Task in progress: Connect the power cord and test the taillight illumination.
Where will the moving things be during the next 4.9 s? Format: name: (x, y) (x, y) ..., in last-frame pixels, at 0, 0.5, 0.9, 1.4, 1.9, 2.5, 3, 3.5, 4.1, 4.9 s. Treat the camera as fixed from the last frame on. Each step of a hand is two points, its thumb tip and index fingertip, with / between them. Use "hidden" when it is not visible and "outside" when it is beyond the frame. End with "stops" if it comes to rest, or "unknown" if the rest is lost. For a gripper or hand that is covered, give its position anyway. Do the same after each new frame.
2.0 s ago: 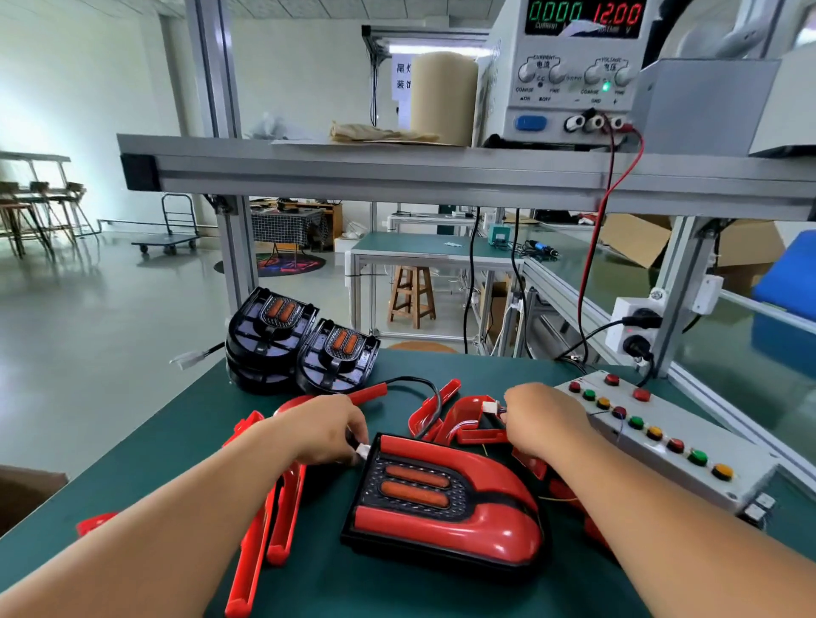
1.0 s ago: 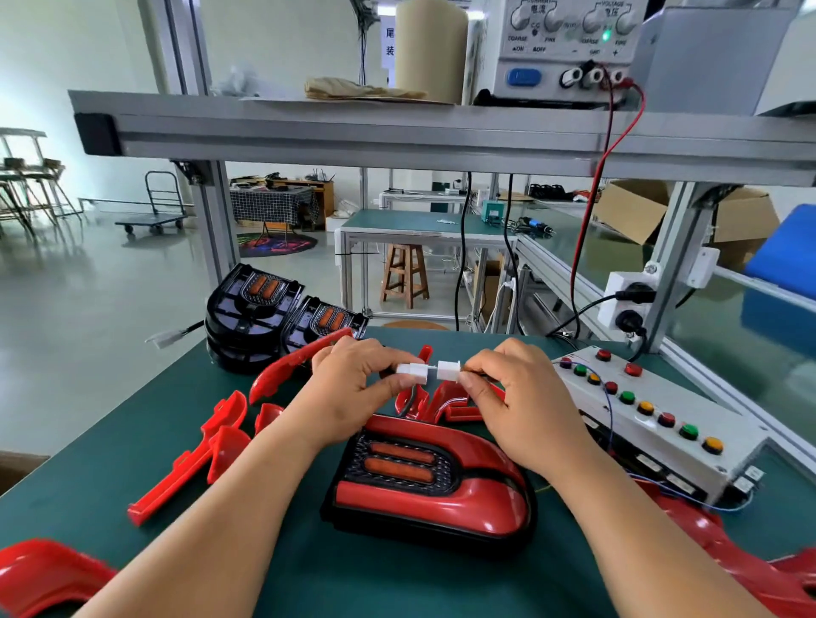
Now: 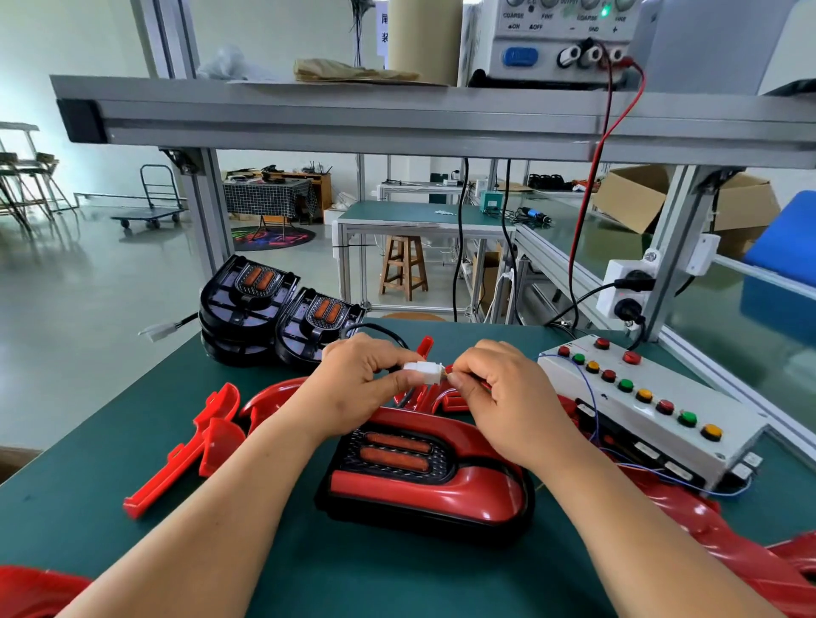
white test connector with colored wires: (436, 372) (436, 410) stops
left hand: (429, 369)/(437, 365) (401, 333)/(399, 285) (366, 385)/(365, 412) (346, 396)/(373, 391) (342, 396)/(368, 389) (337, 397)/(361, 387) (341, 393)/(364, 378) stops
right hand: (451, 372)/(458, 387) (481, 368)/(474, 350) (505, 369)/(538, 361) (495, 377)/(543, 357) (494, 381)/(545, 357) (512, 388)/(571, 372) (511, 392)/(573, 366) (514, 390)/(571, 372) (580, 425)/(660, 421) (583, 429)/(657, 434)

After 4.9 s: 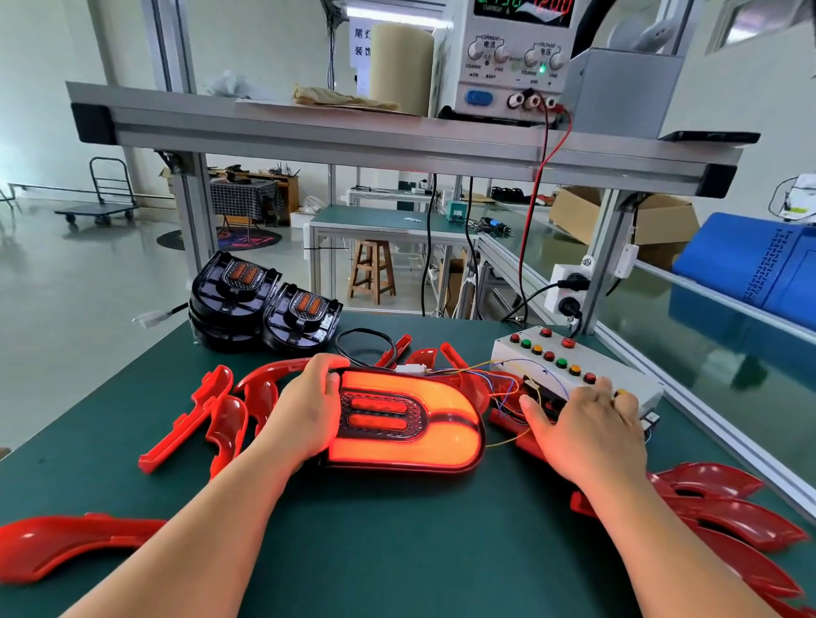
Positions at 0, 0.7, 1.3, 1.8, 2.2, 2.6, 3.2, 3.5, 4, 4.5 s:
right hand: (527, 395)/(584, 400) (530, 397)/(590, 398) (530, 395)/(586, 398) (497, 364)/(543, 351) (483, 372)/(530, 355) (483, 376)/(530, 353) (480, 371)/(522, 348) (472, 372)/(505, 332) (470, 375)/(506, 337) (469, 374)/(502, 349)

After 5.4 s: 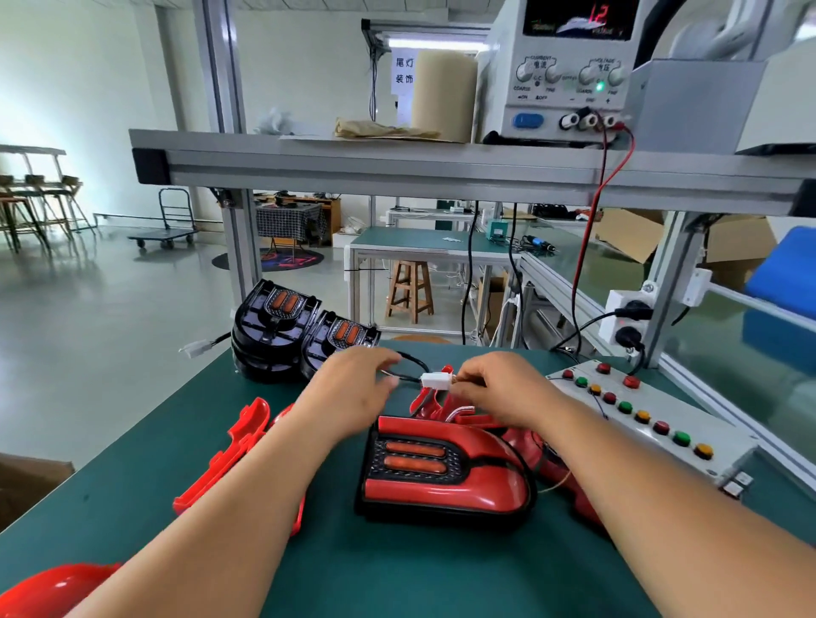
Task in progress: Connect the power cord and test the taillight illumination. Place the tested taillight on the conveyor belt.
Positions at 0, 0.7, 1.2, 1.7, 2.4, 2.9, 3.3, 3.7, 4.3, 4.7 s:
red and black assembled taillight: (444, 470) (444, 470) (423, 469) (422, 399) (367, 355) (425, 436) (451, 415) (509, 403) outside outside
white test connector with colored wires: (444, 381) (504, 381) (509, 400) stops
left hand: (393, 369)/(397, 345) (406, 328)/(396, 345) (338, 317)/(351, 332) (344, 381)/(353, 396) (326, 330)/(353, 324) (414, 438)/(453, 428) (428, 387)/(434, 371) (470, 340)/(464, 334) (780, 324)/(789, 312) outside
right hand: (447, 382)/(455, 394) (508, 381)/(512, 387) (445, 546)/(437, 402) (411, 467)/(460, 355) (492, 349)/(494, 332) (517, 368)/(529, 383) (467, 385)/(425, 380) (569, 381)/(524, 392) outside outside

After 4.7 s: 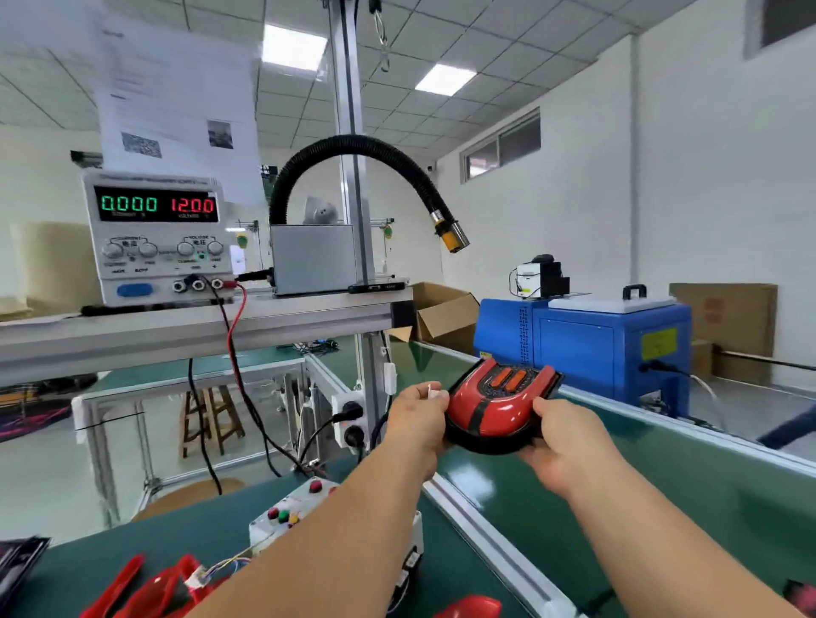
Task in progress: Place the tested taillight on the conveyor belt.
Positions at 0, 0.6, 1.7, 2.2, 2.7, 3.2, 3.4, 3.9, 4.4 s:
red and black assembled taillight: (497, 404) (519, 404) hidden hidden hidden hidden hidden hidden hidden
left hand: (441, 395)/(443, 387) (458, 388)/(459, 378) outside outside outside unknown
right hand: (525, 407)/(518, 398) (548, 412)/(539, 401) unknown

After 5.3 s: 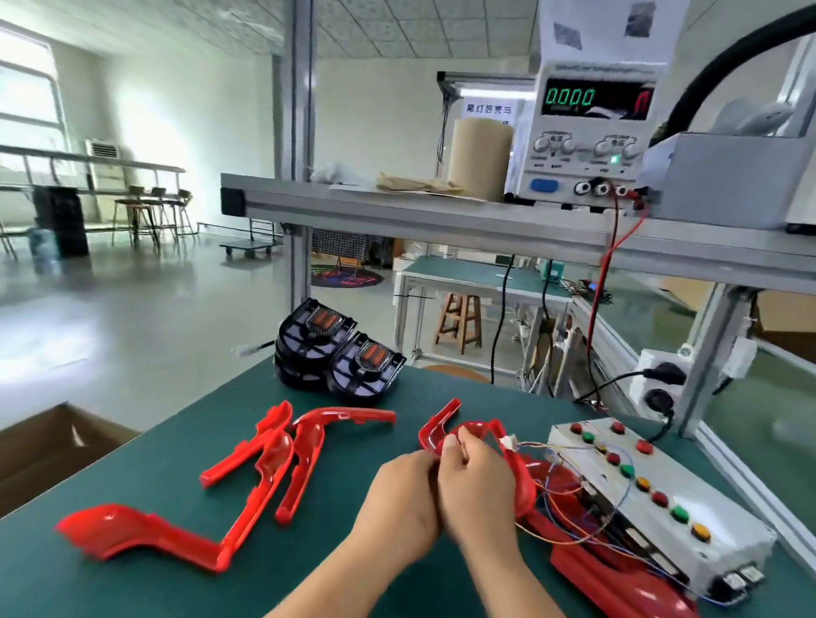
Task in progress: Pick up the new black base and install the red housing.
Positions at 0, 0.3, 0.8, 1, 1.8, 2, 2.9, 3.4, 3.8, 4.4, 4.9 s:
black taillight base with orange strips: (366, 367) (366, 367) (369, 364) (367, 361) (413, 387) (417, 407) (420, 425) (413, 428) (383, 492) (378, 516) (397, 547)
black taillight base with orange strips: (315, 331) (315, 331) (315, 331) (315, 331) (315, 331) (315, 331) (320, 338) (316, 317) (332, 339) (343, 351) (338, 356)
curved red plastic housing piece: (134, 531) (134, 531) (134, 531) (134, 531) (134, 531) (134, 531) hidden hidden hidden hidden (163, 537)
left hand: (434, 489)/(451, 485) (390, 425)/(404, 424) (337, 383)/(330, 384) (344, 363)/(337, 371) (399, 413)/(388, 407) (403, 428)/(393, 422) (287, 348)/(290, 353) (287, 324)/(296, 319) (307, 341)/(320, 339) (311, 363)/(321, 359) (159, 597)/(215, 452)
right hand: (454, 433)/(449, 433) (434, 460)/(432, 451) (427, 458)/(433, 471) (424, 459)/(427, 455) (455, 438)/(427, 476) (447, 438)/(427, 455) (449, 458)/(433, 447) (462, 458)/(438, 449) (432, 506)/(426, 493) (438, 502)/(407, 499) (459, 505)/(429, 507)

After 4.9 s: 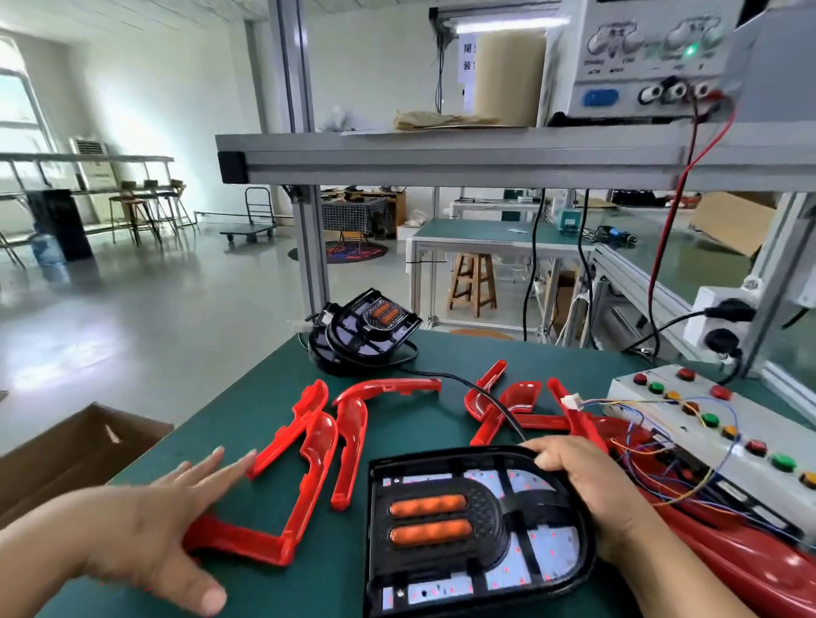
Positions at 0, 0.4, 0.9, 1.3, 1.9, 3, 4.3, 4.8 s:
black taillight base with orange strips: (472, 525) (471, 526) (464, 516) (439, 501) (448, 508) (433, 498) (461, 450) (460, 449)
curved red plastic housing piece: (217, 536) (335, 472) (341, 440) (344, 365) (456, 400) (460, 449) (470, 407) (468, 406)
left hand: (225, 604)/(257, 441) (361, 482)/(341, 403) (340, 452)/(348, 427) (351, 342)/(373, 353) (452, 391)/(452, 379) (416, 428)/(422, 424) (411, 388)/(432, 373) (413, 378)/(429, 375)
right hand: (533, 474)/(497, 478) (533, 473)/(513, 484) (532, 472)/(547, 490) (515, 458)/(517, 482) (496, 416)/(515, 472) (523, 423)/(553, 481) (517, 407)/(494, 401) (521, 415)/(495, 404)

